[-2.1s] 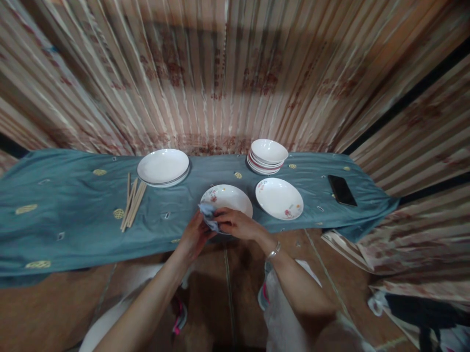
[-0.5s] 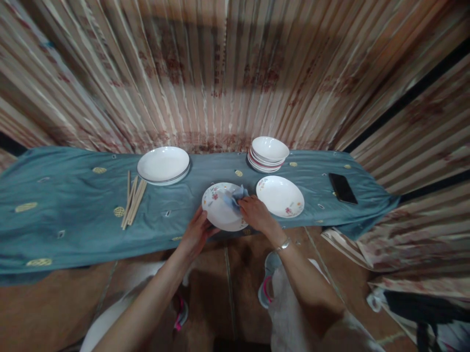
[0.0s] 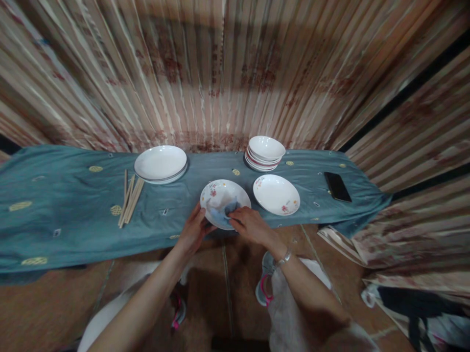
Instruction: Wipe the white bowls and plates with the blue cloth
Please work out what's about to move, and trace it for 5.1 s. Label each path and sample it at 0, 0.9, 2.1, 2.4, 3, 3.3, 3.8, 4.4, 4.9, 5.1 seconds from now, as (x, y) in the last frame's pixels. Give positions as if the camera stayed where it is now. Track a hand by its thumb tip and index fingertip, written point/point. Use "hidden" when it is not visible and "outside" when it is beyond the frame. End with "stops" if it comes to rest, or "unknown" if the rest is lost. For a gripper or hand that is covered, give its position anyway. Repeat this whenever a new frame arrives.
light blue cloth: (223, 214) (226, 200) (262, 221) (267, 243) (291, 231) (296, 229) (297, 227) (294, 225) (300, 230) (281, 227)
white plate with flower pattern: (225, 204) (226, 205) (225, 200) (233, 193) (270, 192) (277, 193) stops
left hand: (208, 207)/(208, 199) (211, 208)/(208, 197) (206, 204)/(206, 198) (214, 198)/(215, 194) (252, 197)/(250, 191) (261, 199)/(256, 192) (263, 200)/(256, 195) (260, 202)/(256, 195) (260, 199)/(256, 192) (260, 196)/(260, 196)
right hand: (229, 221)/(226, 222) (235, 209)/(229, 203) (250, 207)/(248, 219) (256, 214)/(253, 219) (289, 203)/(285, 206) (297, 203)/(291, 204) (298, 203)/(293, 205) (292, 203)/(290, 200) (291, 204)/(291, 201) (282, 199)/(274, 197)

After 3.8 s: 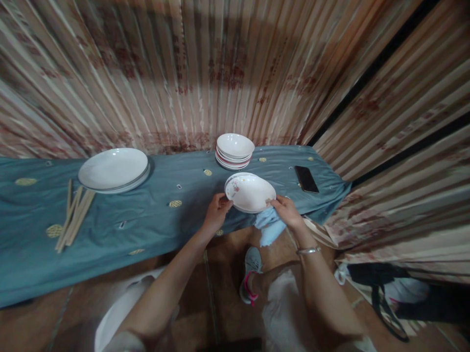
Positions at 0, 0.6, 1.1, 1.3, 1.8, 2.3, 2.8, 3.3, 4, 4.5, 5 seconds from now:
light blue cloth: (269, 225) (268, 223) (272, 227) (251, 227) (203, 228) (170, 231) (177, 227) (174, 227) (163, 197) (163, 196) (171, 208)
plain white plate with thin rim: (113, 168) (113, 168) (113, 168) (113, 168) (113, 168) (113, 168) (113, 168) (113, 168) (111, 172) (112, 171) (134, 175)
left hand: (233, 201)/(228, 196) (232, 203)/(228, 196) (231, 201)/(227, 194) (227, 199)/(229, 198) (200, 214)/(202, 213) (163, 213)/(168, 215) (170, 233)/(157, 206) (157, 225)/(159, 223) (108, 195)/(93, 186) (110, 197)/(96, 186) (103, 202)/(99, 199)
right hand: (269, 200)/(265, 202) (265, 201)/(263, 198) (262, 202)/(264, 198) (250, 199)/(245, 197) (210, 212)/(207, 206) (182, 229)/(184, 229) (186, 216)/(184, 199) (178, 211)/(176, 211) (142, 173)/(147, 173) (148, 176)/(151, 173) (164, 179)/(163, 176)

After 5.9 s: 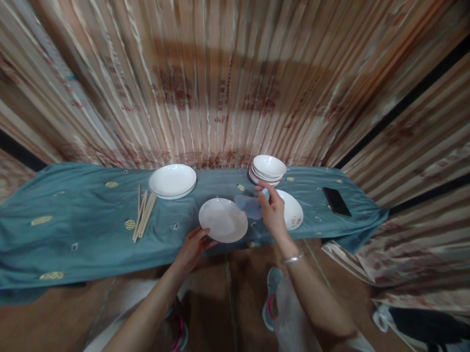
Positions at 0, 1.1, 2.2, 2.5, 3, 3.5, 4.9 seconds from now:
light blue cloth: (251, 204) (226, 218) (211, 223) (205, 210) (228, 200) (239, 206) (215, 238)
left hand: (212, 230)/(212, 226) (206, 226)/(208, 226) (203, 223)/(204, 217) (205, 222)/(202, 216) (206, 221)/(203, 214) (206, 220)/(204, 212) (210, 219)/(211, 212)
right hand: (256, 194)/(253, 186) (234, 222)/(231, 225) (211, 234)/(198, 223) (209, 222)/(200, 208) (226, 214)/(219, 203) (236, 220)/(229, 213) (219, 240)/(209, 226)

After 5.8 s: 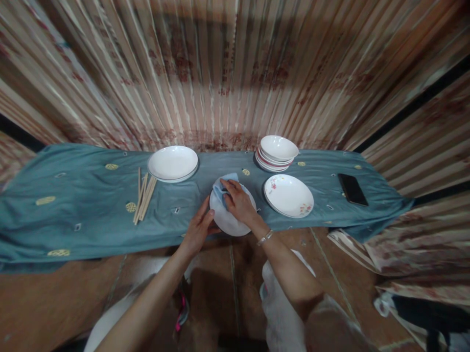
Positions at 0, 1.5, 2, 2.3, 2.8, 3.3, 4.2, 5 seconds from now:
light blue cloth: (224, 188) (244, 224) (228, 230) (218, 225) (215, 205) (218, 197) (234, 197) (227, 222)
left hand: (217, 210)/(212, 196) (214, 208)/(210, 197) (212, 205)/(211, 197) (206, 201)/(213, 197) (212, 204)/(219, 207) (227, 219)/(216, 197) stops
right hand: (226, 195)/(221, 181) (247, 222)/(243, 218) (228, 236)/(226, 230) (217, 228)/(218, 227) (210, 201)/(215, 206) (217, 189)/(223, 198) (241, 199)/(238, 194) (233, 223)/(227, 222)

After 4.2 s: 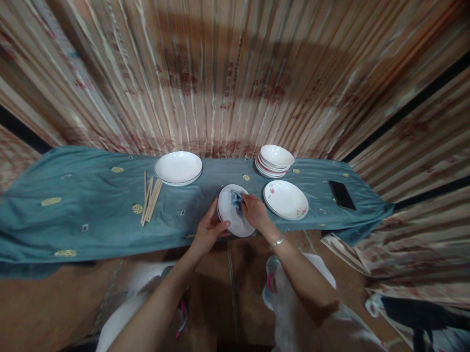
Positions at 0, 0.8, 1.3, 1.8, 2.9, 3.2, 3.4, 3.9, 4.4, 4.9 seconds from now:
light blue cloth: (236, 200) (231, 223) (226, 210) (234, 204) (234, 228) (232, 224) (228, 215) (227, 201) (240, 198) (244, 219)
right hand: (243, 203)/(240, 197) (237, 224)/(231, 224) (234, 216)/(225, 205) (241, 212)/(234, 198) (237, 227)/(229, 226) (234, 223)/(224, 220) (231, 219)/(220, 211) (230, 206)/(225, 191) (243, 209)/(239, 195) (250, 224)/(247, 220)

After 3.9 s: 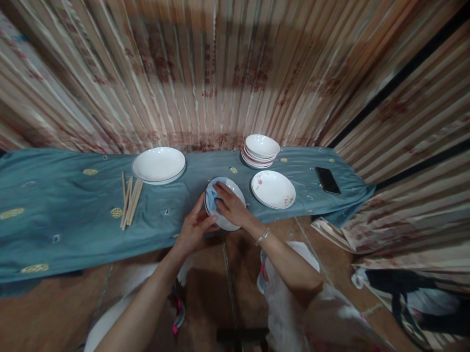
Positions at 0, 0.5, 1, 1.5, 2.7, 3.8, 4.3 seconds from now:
light blue cloth: (213, 197) (227, 192) (232, 213) (222, 218) (230, 207) (226, 227) (226, 217)
left hand: (219, 216)/(203, 193) (219, 215)/(204, 194) (219, 212)/(203, 193) (216, 211)/(200, 193) (212, 207)/(203, 194) (211, 207)/(207, 195) (205, 204)/(200, 195)
right hand: (217, 201)/(210, 187) (231, 203)/(226, 190) (238, 217)/(236, 214) (229, 224)/(221, 221) (233, 210)/(228, 204) (227, 225)/(226, 230) (228, 222)/(231, 224)

